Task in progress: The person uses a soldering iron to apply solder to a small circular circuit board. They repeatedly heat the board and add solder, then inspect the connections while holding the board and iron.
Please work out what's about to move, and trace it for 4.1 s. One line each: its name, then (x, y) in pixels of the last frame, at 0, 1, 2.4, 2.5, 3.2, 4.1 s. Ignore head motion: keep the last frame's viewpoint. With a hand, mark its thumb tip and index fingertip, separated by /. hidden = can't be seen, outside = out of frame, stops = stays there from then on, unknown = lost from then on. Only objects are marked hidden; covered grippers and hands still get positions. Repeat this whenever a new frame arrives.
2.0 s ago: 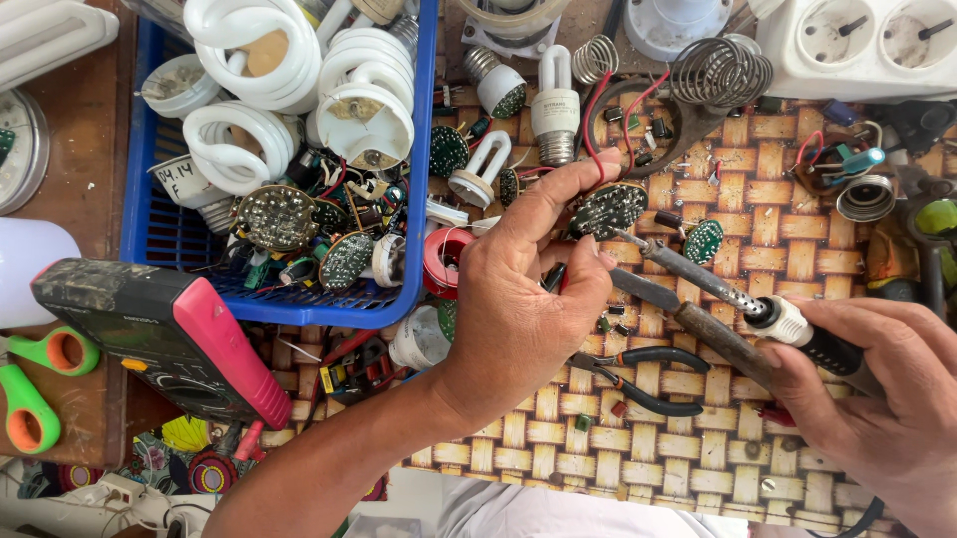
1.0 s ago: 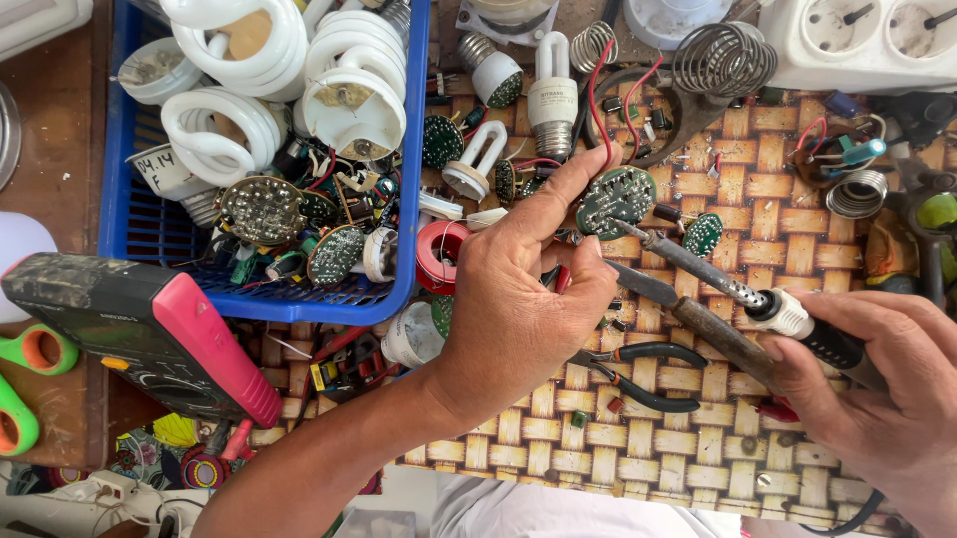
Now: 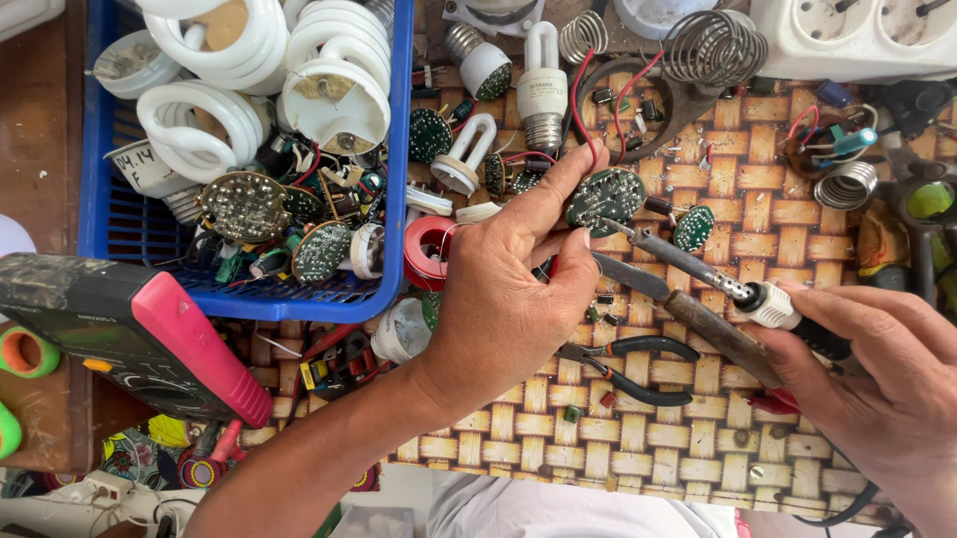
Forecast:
left hand: (576, 242)/(593, 146) (581, 242)/(602, 148) (582, 249)/(610, 161) stops
right hand: (763, 337)/(803, 291) (767, 344)/(807, 291) (770, 335)/(811, 295) (768, 335)/(811, 292) (771, 332)/(810, 297) (779, 341)/(822, 295)

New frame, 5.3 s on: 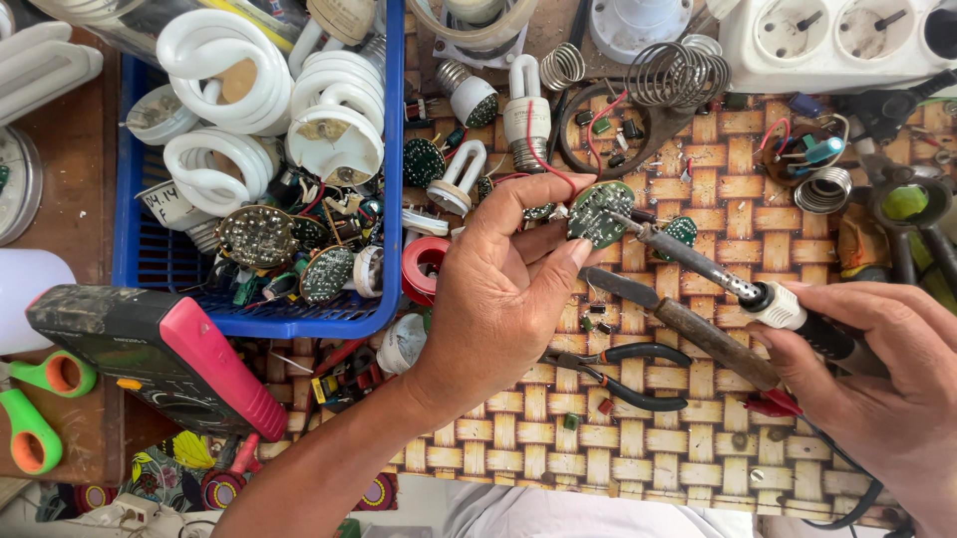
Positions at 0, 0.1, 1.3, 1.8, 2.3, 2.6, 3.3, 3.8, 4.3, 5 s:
round green circuit board with red wires: (601, 214) (601, 213) (606, 217) (607, 216) (605, 216) (607, 215) (607, 214) (581, 210) (582, 211) (598, 214)
soldering iron: (769, 302) (766, 304) (761, 304) (764, 302) (760, 302) (761, 302) (796, 297) (780, 301) (780, 304) (775, 308)
left hand: (585, 245)/(577, 199) (590, 248)/(572, 197) (599, 259)/(589, 196) (601, 257)/(588, 202) (597, 257)/(587, 200) (599, 255)/(587, 201) (600, 251)/(592, 192) (598, 254)/(573, 162) (593, 251)/(572, 173) (593, 246)/(584, 182)
right hand: (766, 334)/(802, 289) (769, 338)/(803, 293) (766, 336)/(804, 298) (772, 327)/(811, 295) (764, 331)/(801, 300) (766, 331)/(804, 301) (791, 326)/(830, 292) (776, 329)/(818, 294) (775, 337)/(816, 295) (772, 341)/(809, 296)

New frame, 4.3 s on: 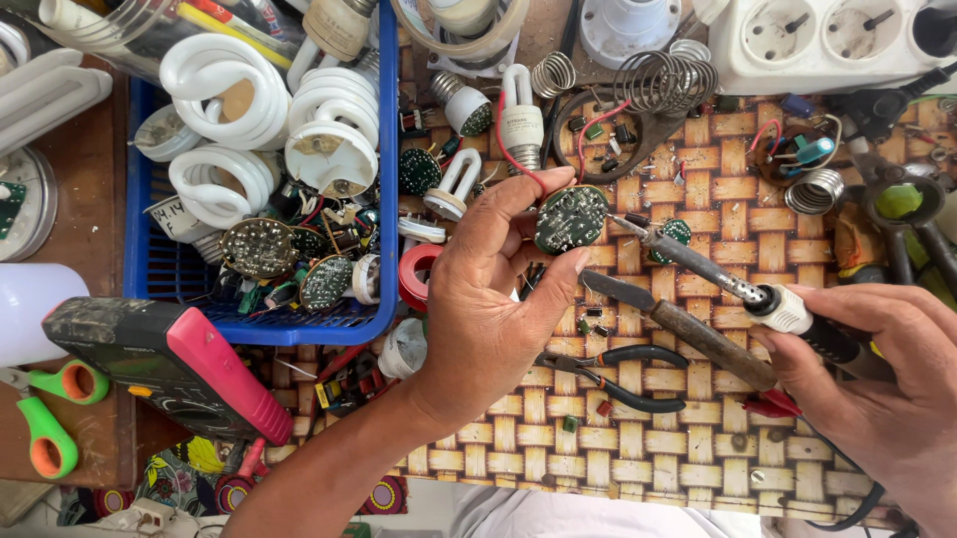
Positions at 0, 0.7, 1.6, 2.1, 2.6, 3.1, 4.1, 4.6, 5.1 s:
round green circuit board with red wires: (570, 218) (584, 221) (594, 222) (591, 220) (584, 228) (571, 217) (591, 228) (572, 231) (568, 224)
soldering iron: (773, 305) (769, 309) (775, 310) (793, 310) (807, 314) (796, 318) (786, 307) (781, 313) (775, 313)
left hand: (582, 257)/(558, 182) (581, 253)/(569, 191) (586, 256)/(579, 190) (582, 258)/(572, 188) (565, 253)/(570, 210) (572, 255)/(553, 180) (599, 268)/(578, 181) (596, 264)/(571, 179) (565, 250)/(566, 178)
right hand: (769, 338)/(808, 296) (767, 342)/(802, 296) (771, 337)/(808, 298) (780, 341)/(828, 304) (793, 346)/(848, 303) (788, 346)/(828, 303) (782, 336)/(824, 297) (776, 342)/(815, 299) (768, 349)/(812, 302)

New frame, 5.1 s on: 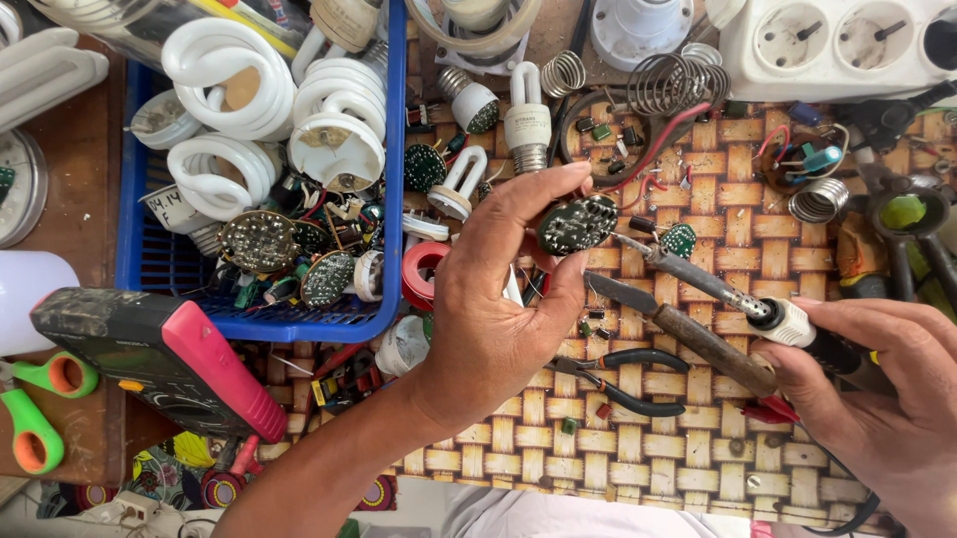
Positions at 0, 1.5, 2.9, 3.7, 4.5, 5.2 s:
round green circuit board with red wires: (577, 224) (594, 227) stops
left hand: (572, 250)/(577, 177) (579, 252)/(595, 190) (585, 251)/(602, 188) (599, 251)/(594, 179) (592, 250)/(591, 181) (596, 251)/(612, 190)

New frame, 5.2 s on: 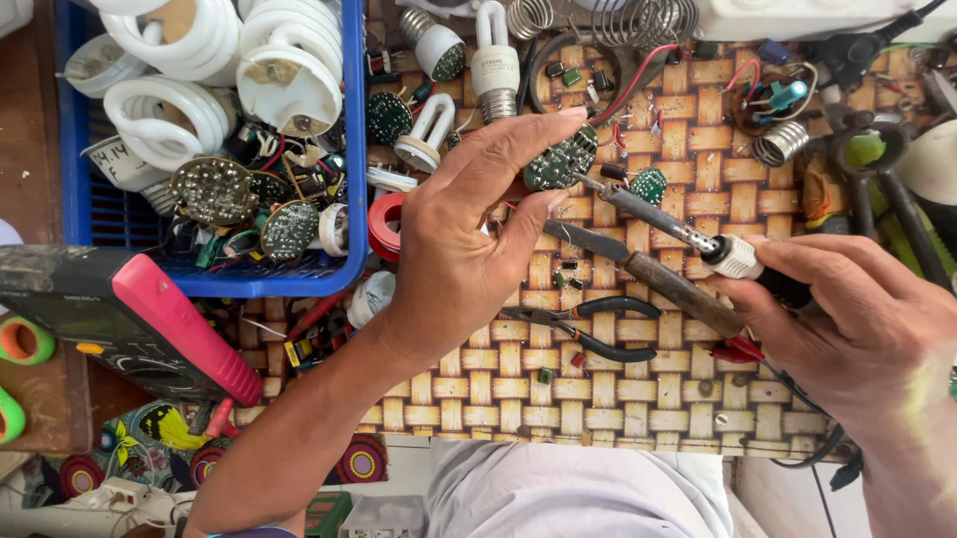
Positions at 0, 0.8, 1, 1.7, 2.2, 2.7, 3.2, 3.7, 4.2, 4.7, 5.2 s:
soldering iron: (727, 254) (732, 251) (733, 252) (738, 252) (739, 254) (736, 251) (733, 253) (728, 256) (735, 257) (747, 258) (737, 261)
left hand: (558, 188)/(568, 117) (536, 200)/(562, 108) (537, 203)/(563, 113) (543, 194)/(558, 112) (547, 193)/(558, 115) (536, 193)/(556, 119) (543, 195)/(560, 123) (539, 190)/(566, 125) (539, 196)/(572, 125) (553, 186)/(565, 106) (551, 191)/(568, 110)
right hand: (727, 275)/(764, 241) (728, 273)/(770, 252) (725, 271)/(770, 254) (734, 267)/(773, 251) (734, 266)/(773, 249) (731, 265)/(772, 249) (726, 267)/(769, 248) (722, 279)/(765, 253) (731, 274)/(765, 242) (733, 295)/(785, 255) (727, 286)/(776, 252)

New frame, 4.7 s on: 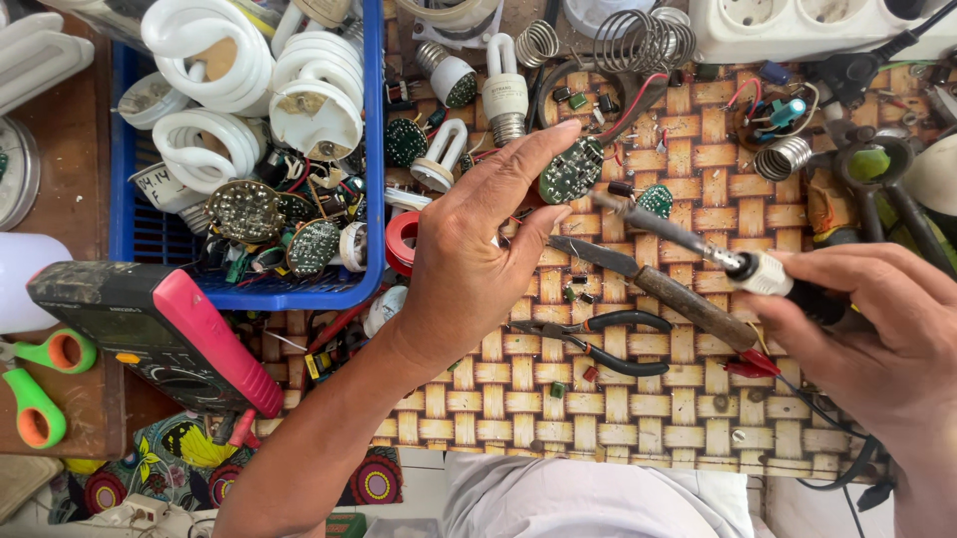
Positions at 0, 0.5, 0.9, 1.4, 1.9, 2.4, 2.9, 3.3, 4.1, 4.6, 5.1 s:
round green circuit board with red wires: (571, 170) (574, 175) (575, 180) (581, 189) (587, 196) (588, 199) (588, 196) (574, 186) (574, 172) (592, 210) (551, 187)
soldering iron: (755, 272) (745, 275) (744, 276) (741, 280) (747, 282) (757, 274) (764, 270) (785, 267) (780, 264) (817, 269) (797, 269)
left hand: (560, 204)/(568, 130) (558, 209)/(571, 134) (561, 212)/(571, 137) (513, 231)/(581, 151) (518, 226)/(590, 159) (516, 234)/(593, 164) (555, 221)/(590, 154) (568, 232)/(568, 155) (569, 222)/(562, 132) (581, 255)/(595, 161) (565, 241)/(543, 172)
right hand: (743, 309)/(792, 268) (737, 300)/(784, 266) (736, 306)/(781, 269) (738, 308)/(776, 266) (752, 320)/(780, 266) (761, 317)/(790, 257) (773, 309)/(801, 247) (786, 305)/(813, 243) (781, 309)/(818, 242) (809, 309)/(847, 248) (786, 308)/(845, 251)

